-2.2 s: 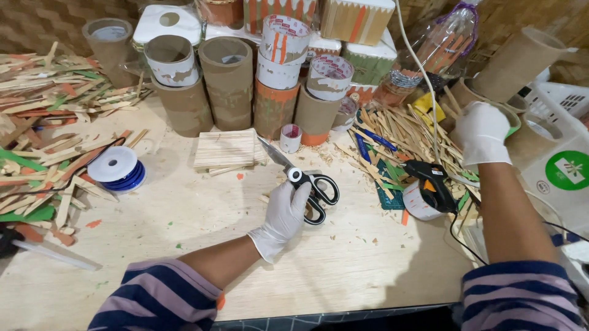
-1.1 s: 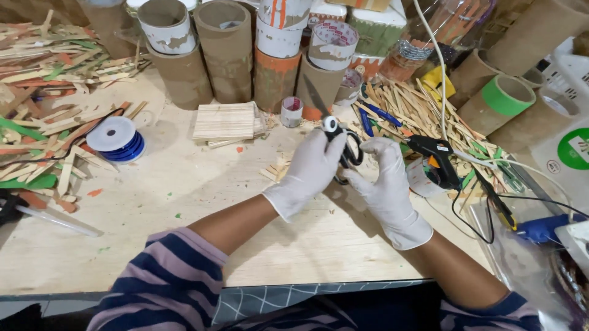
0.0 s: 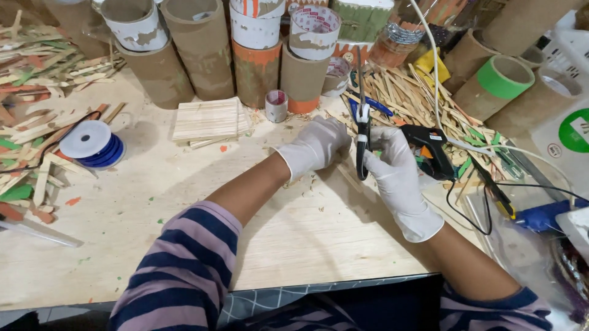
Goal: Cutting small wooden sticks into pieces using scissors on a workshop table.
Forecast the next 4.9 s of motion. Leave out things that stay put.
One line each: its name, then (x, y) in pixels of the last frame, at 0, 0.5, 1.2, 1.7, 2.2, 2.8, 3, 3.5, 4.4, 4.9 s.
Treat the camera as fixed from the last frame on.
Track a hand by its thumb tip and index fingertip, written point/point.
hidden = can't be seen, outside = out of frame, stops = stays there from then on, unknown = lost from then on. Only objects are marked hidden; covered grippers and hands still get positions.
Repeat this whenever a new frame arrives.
black and white scissors: (363, 114) (363, 141) (352, 153) (325, 172) (319, 179) (317, 177) (317, 177) (318, 177) (319, 175) (327, 171)
flat wooden craft stick: (351, 178) (312, 168) (326, 176) (298, 174) (304, 185) (304, 189) (304, 189) (305, 190) (305, 186) (294, 169)
left hand: (343, 158)/(340, 147) (312, 166)/(308, 171) (314, 172)/(315, 156) (302, 162)/(301, 154) (304, 172)/(302, 157) (304, 174)/(302, 160) (303, 174)/(301, 161) (304, 176)/(303, 162) (302, 171)/(304, 160) (289, 158)/(301, 162)
right hand: (357, 148)/(369, 133) (327, 180)/(338, 166) (318, 194)/(335, 179) (314, 204)/(322, 190) (317, 212)/(318, 215) (315, 212)/(320, 218) (317, 213)/(320, 216) (319, 213)/(324, 219) (320, 211)/(329, 218) (324, 205)/(318, 214)

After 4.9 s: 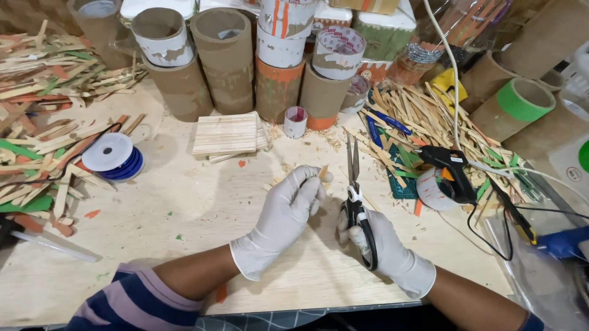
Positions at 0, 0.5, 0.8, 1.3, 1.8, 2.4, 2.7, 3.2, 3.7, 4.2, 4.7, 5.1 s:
black and white scissors: (354, 194) (344, 207) (358, 200) (371, 203) (369, 204) (364, 190) (351, 204) (348, 209) stops
flat wooden craft stick: (317, 188) (317, 207) (320, 214) (341, 228) (341, 232) (336, 212) (328, 215) (329, 222) stops
left hand: (316, 180)/(327, 185) (326, 188)/(326, 187) (331, 198)/(329, 193) (341, 209)/(341, 202) (316, 182)/(324, 176) (333, 201)/(335, 207) (336, 202)/(332, 217) (337, 205)/(334, 215) (337, 207)/(335, 216) (337, 207)/(336, 211) (336, 208)/(336, 217) (337, 209)/(336, 220)
right hand: (354, 230)/(342, 237) (346, 245)/(338, 241) (349, 239)/(339, 237) (335, 235)/(344, 237) (334, 239)/(346, 237) (346, 226)/(345, 226) (345, 244)/(341, 246) (344, 248)/(341, 249) (351, 249)/(341, 252) (347, 250)/(345, 253) (349, 252)/(341, 258) (353, 253)/(349, 252)

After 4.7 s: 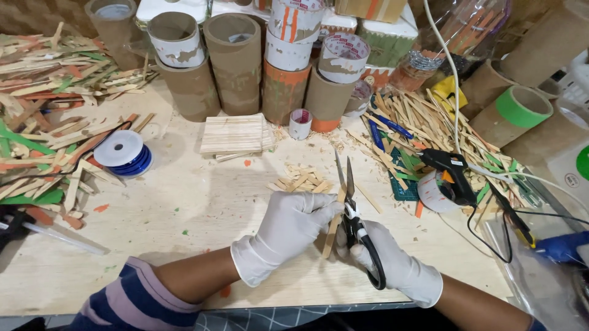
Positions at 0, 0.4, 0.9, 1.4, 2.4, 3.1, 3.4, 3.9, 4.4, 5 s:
black and white scissors: (351, 210) (351, 209) (360, 197) (355, 204) (349, 210) (348, 207) (354, 206) (365, 197) (391, 177) (359, 195)
flat wooden craft stick: (334, 223) (335, 223) (328, 205) (327, 191) (332, 221) (334, 221) (334, 224) (322, 199) (329, 210) (326, 184)
left hand: (340, 206)/(340, 215) (341, 206)/(339, 218) (333, 190)/(334, 200) (334, 191)/(330, 198) (340, 203)/(339, 205) (342, 204)/(340, 204) (343, 206)/(342, 204) (318, 176)/(310, 165) (312, 215)/(313, 201) (338, 176)/(330, 164)
right hand: (352, 247)/(344, 255) (356, 248)/(352, 250) (353, 234)/(349, 237) (357, 244)/(342, 240) (357, 249)/(344, 246) (340, 238)/(343, 240) (362, 247)/(351, 249) (333, 234)/(342, 222) (349, 201)/(356, 195) (334, 220)/(336, 217)

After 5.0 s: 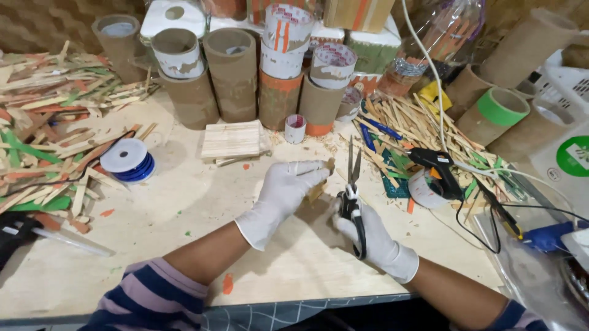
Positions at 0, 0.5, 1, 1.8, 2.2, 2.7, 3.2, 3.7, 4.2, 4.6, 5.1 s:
black and white scissors: (352, 191) (344, 198) (342, 200) (344, 203) (344, 202) (354, 190) (343, 205) stops
flat wooden craft stick: (320, 182) (330, 196) (326, 204) (327, 209) (326, 211) (313, 191) (318, 191) (326, 202) (326, 206) stops
left hand: (331, 173)/(323, 164) (332, 191)/(329, 180) (331, 193)/(328, 183) (332, 196)/(332, 193) (333, 196)/(332, 195) (320, 182)/(320, 178) (323, 181)/(325, 185) (332, 192)/(329, 192) stops
right hand: (329, 216)/(331, 213) (335, 231)/(337, 222) (334, 231)/(339, 233) (342, 235)/(344, 235) (345, 235)/(347, 236) (351, 224)/(342, 228) (338, 236)/(337, 225) (334, 236)/(338, 227) (336, 235)/(339, 229) stops

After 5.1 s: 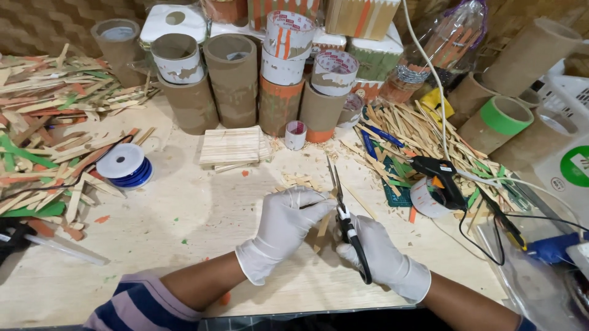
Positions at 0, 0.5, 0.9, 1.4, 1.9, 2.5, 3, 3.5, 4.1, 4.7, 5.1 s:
black and white scissors: (343, 211) (343, 213) (344, 213) (356, 197) (364, 179) (376, 174) (384, 178) (339, 206) (331, 214) stops
flat wooden craft stick: (325, 219) (325, 227) (325, 227) (317, 192) (339, 213) (337, 218) (333, 213) (299, 160) (321, 189) (316, 190) (317, 193)
left hand: (334, 205)/(331, 207) (335, 205)/(333, 209) (334, 206)/(332, 209) (328, 195)/(325, 187) (316, 231)/(315, 228) (320, 230)/(323, 227) (318, 219)/(320, 218) (285, 180)/(284, 183) (303, 201)/(303, 204) (307, 201)/(307, 202) (309, 202)/(311, 206)
right hand: (340, 244)/(341, 243) (343, 247)/(344, 245) (340, 247)/(346, 246) (336, 225)/(337, 233) (338, 206)/(337, 213) (353, 201)/(349, 211) (353, 202)/(352, 207) (333, 246)/(341, 243) (328, 251)/(343, 248) (330, 254)/(351, 251) (328, 256)/(338, 254)

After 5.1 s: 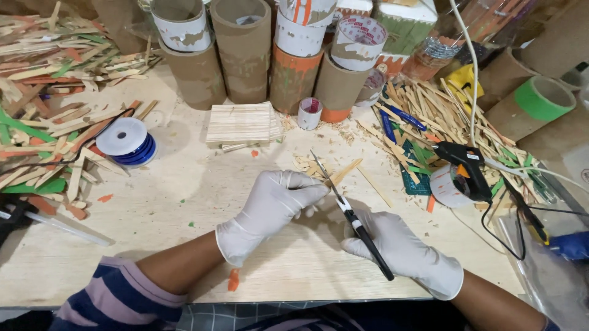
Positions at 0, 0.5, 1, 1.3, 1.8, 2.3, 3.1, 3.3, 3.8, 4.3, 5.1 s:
black and white scissors: (343, 203) (342, 197) (341, 197) (340, 194) (340, 197) (340, 199) (353, 175) (357, 179) (359, 184) (361, 182) (374, 176)
flat wooden craft stick: (334, 180) (330, 181) (329, 180) (326, 179) (319, 189) (316, 193) hidden hidden hidden hidden hidden
left hand: (325, 190)/(327, 193) (326, 187)/(327, 185) (325, 187)/(325, 189) (324, 186)/(324, 189) (325, 188)/(324, 191) (323, 191)/(322, 193) (313, 178)/(312, 175) (290, 131)/(290, 128) (256, 120)/(249, 114) (246, 105)/(250, 109) (281, 118)/(273, 126)
right hand: (342, 246)/(352, 243) (340, 235)/(360, 246) (338, 230)/(361, 241) (340, 227)/(362, 237) (342, 228)/(363, 239) (345, 226)/(365, 236) (352, 203)/(372, 205) (353, 205)/(374, 205) (349, 209)/(371, 208) (350, 208)/(372, 209) (357, 202)/(378, 208)

